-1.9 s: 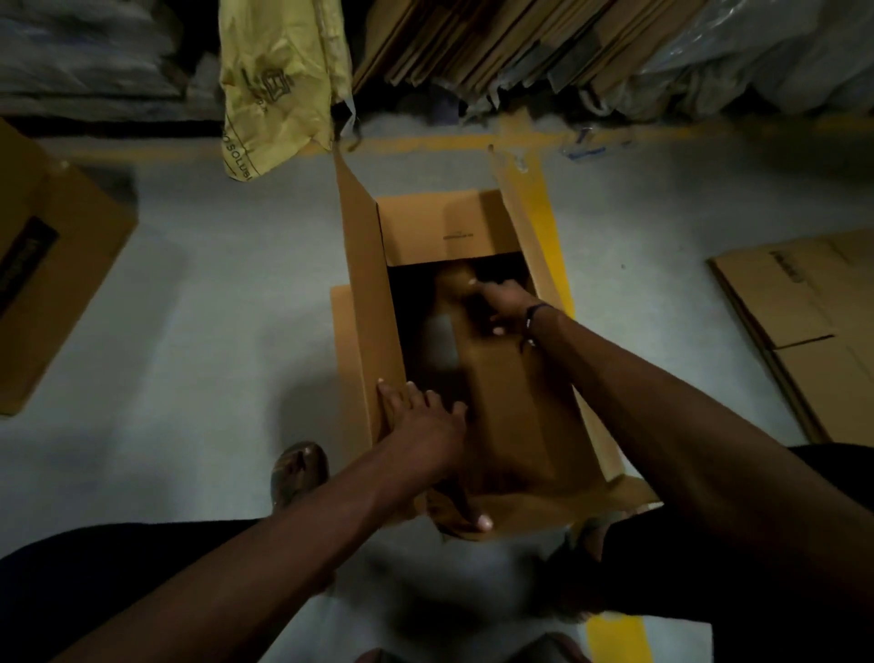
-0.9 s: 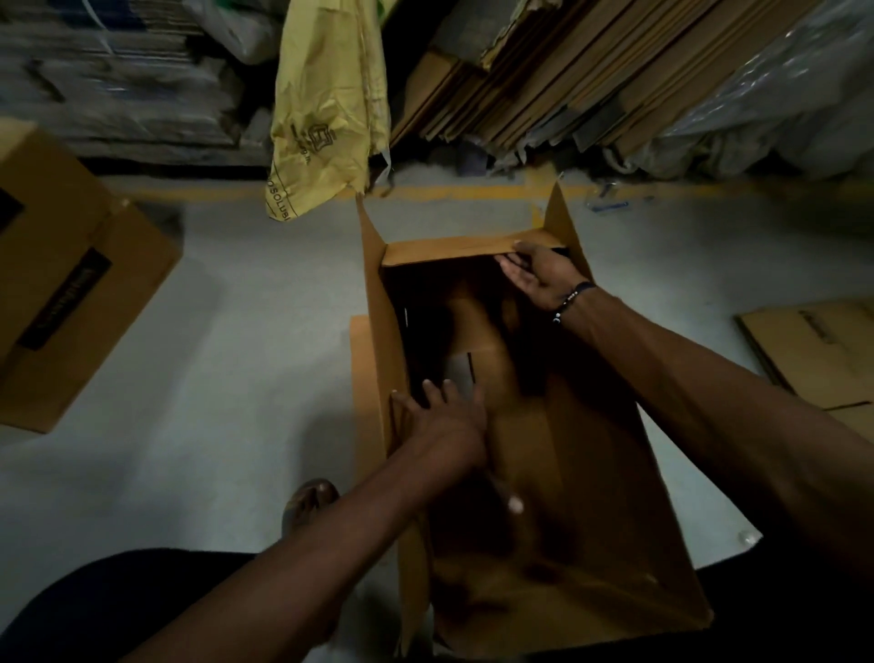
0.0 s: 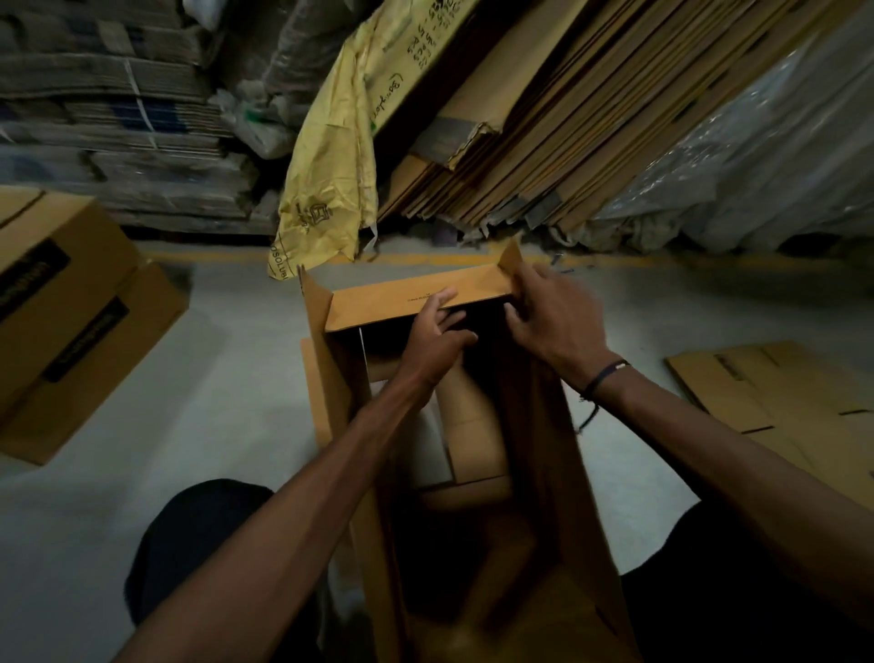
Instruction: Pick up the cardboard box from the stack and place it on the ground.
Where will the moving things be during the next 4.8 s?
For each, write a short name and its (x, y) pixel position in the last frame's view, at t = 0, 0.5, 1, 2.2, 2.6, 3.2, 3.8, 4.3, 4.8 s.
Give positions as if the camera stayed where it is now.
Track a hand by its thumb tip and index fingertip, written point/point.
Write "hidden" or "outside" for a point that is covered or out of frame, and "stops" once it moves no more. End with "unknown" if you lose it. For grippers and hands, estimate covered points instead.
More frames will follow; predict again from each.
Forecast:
brown Crompton cardboard box: (457, 458) (456, 450) (483, 370) (482, 372) (471, 377) (481, 383) (584, 325) (577, 341) (559, 348)
left hand: (472, 337)/(455, 292) (490, 273)/(464, 253) (468, 141)/(462, 164) (395, 363)/(390, 325) (379, 367)/(366, 326) (384, 374)/(369, 332) (445, 381)/(433, 356) (478, 328)/(457, 324) (469, 317)/(457, 337)
right hand: (510, 306)/(522, 284) (541, 316)/(530, 276) (532, 281)/(534, 195) (612, 262)/(610, 280) (580, 272)/(589, 265) (588, 286)/(619, 317) (631, 225)/(654, 219) (482, 326)/(508, 333) (465, 369)/(483, 334)

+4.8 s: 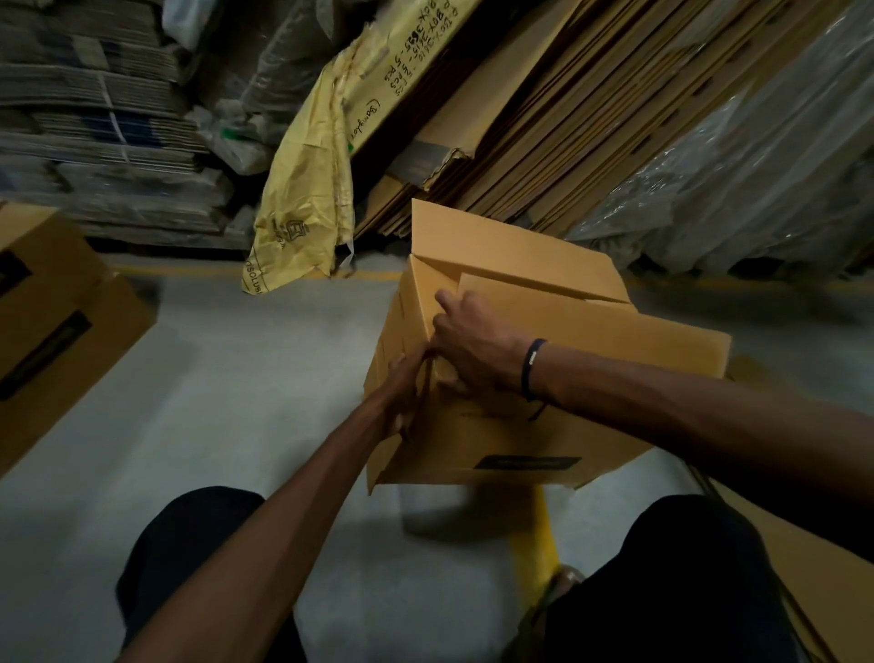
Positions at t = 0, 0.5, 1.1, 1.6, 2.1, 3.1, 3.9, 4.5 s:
brown Crompton cardboard box: (526, 362) (519, 364) (499, 383) (490, 382) (496, 378) (518, 410) (536, 415) (540, 392)
left hand: (440, 332)/(430, 351) (426, 347)/(407, 360) (403, 396)/(367, 394) (436, 418)/(432, 398) (439, 398)/(437, 390) (370, 356)/(386, 349) (440, 378)/(438, 376) (430, 400)/(450, 380)
right hand: (436, 382)/(453, 348) (464, 349)/(432, 301) (535, 405)/(538, 431) (528, 409)/(531, 408) (579, 384)/(569, 362) (730, 352)/(700, 367) (659, 358)/(634, 381) (549, 391)/(546, 377)

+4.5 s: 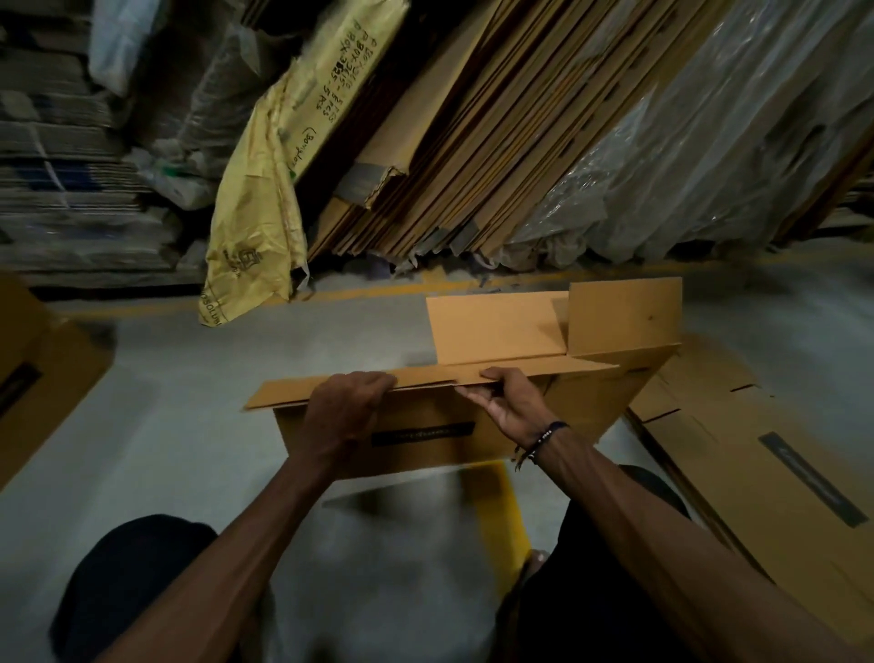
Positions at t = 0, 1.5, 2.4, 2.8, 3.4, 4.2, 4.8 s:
brown Crompton cardboard box: (471, 383) (460, 413) (434, 453) (430, 450) (451, 463) (484, 406) (615, 322)
left hand: (370, 402)/(386, 381) (384, 446)/(377, 454) (356, 472)/(349, 469) (351, 475)/(344, 460) (342, 468)/(349, 464) (397, 415)/(389, 406) (517, 307)/(500, 296)
right hand: (480, 381)/(477, 369) (407, 457)/(418, 452) (621, 385)/(616, 424) (590, 430)/(582, 449) (549, 482)/(546, 483) (590, 426)/(584, 418) (742, 379)/(732, 366)

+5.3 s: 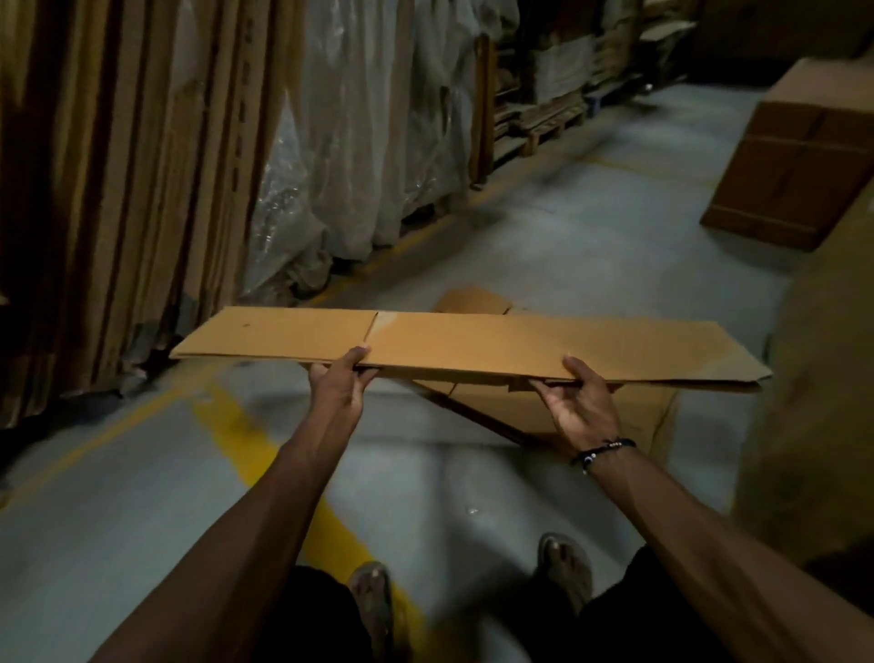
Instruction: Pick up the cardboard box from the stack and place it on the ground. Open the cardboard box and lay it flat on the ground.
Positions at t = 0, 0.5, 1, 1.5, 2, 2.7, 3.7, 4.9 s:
brown Crompton cardboard box: (471, 346) (521, 361) (514, 375) (524, 371) (531, 369) stops
left hand: (367, 350)/(345, 351) (442, 351)/(423, 355) (444, 406)/(441, 410) (465, 392)/(465, 379) (461, 386)/(469, 389) (340, 431)/(355, 435) unknown
right hand: (544, 351)/(555, 359) (569, 390)/(565, 384) (554, 449)/(548, 452) (551, 428)/(552, 432) (526, 375)/(515, 393) (448, 365)/(426, 388) outside unknown

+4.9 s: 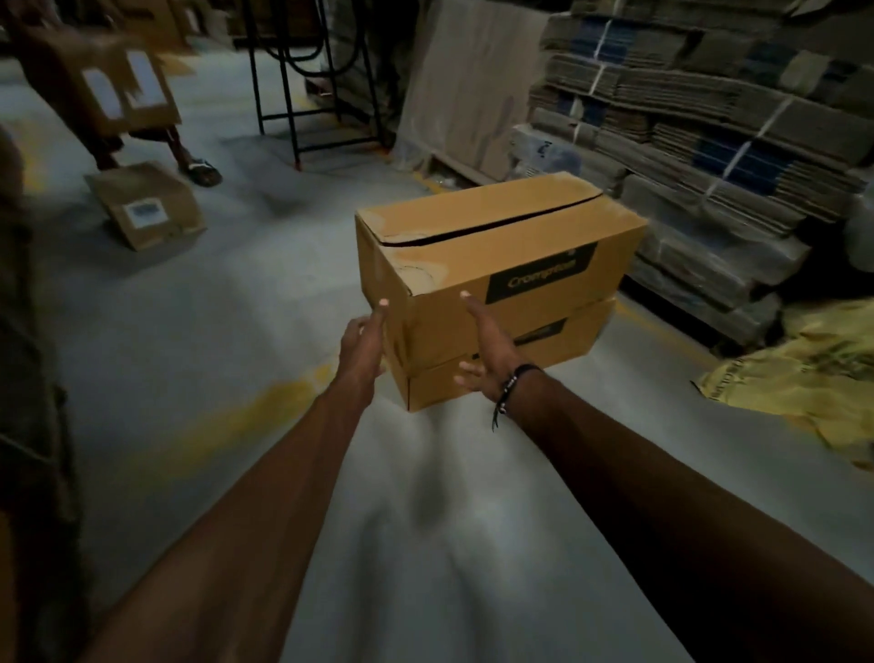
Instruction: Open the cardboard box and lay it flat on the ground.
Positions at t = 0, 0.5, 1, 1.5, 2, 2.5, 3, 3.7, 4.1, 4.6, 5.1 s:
brown Crompton cardboard box with scuffed flaps: (498, 260) (493, 279) (517, 287) (539, 283) (696, 382) hidden hidden hidden hidden hidden hidden
left hand: (385, 299)/(385, 317) (424, 317)/(416, 304) (435, 317)/(427, 330) (432, 271)/(410, 257) (517, 401)/(474, 378) outside unknown
right hand: (460, 289)/(484, 322) (455, 293)/(469, 326) (529, 321)/(533, 341) (537, 354)/(541, 362) (728, 479)/(715, 451) unknown

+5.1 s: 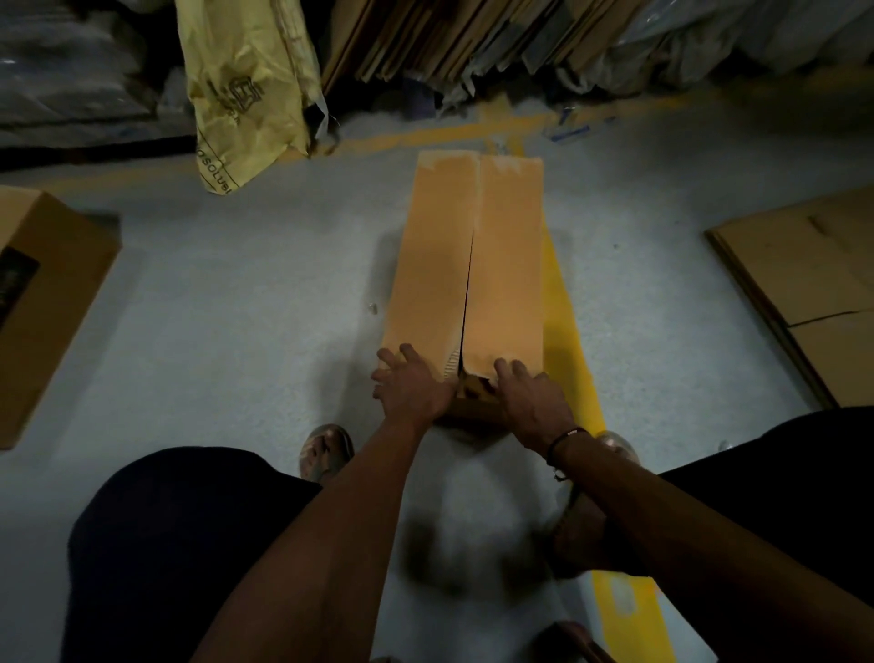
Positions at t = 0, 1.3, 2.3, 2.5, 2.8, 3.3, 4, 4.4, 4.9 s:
brown Crompton cardboard box with scuffed flaps: (468, 276) (504, 287) (502, 273) (495, 296) (493, 295) (492, 315) (507, 321) stops
left hand: (461, 379)/(401, 351) (532, 383)/(503, 348) (466, 360)/(472, 351) (433, 372)/(429, 359) (447, 385)/(409, 361) (418, 418)/(397, 381) (421, 362)/(387, 395) (399, 380)/(388, 325) (416, 339)/(425, 321)
right hand: (496, 384)/(501, 368) (599, 351)/(598, 347) (536, 385)/(535, 378) (493, 395)/(483, 383) (474, 389)/(467, 383) (422, 395)/(427, 393) (557, 308)/(584, 321) (588, 349)/(582, 333) (578, 305)/(599, 260)

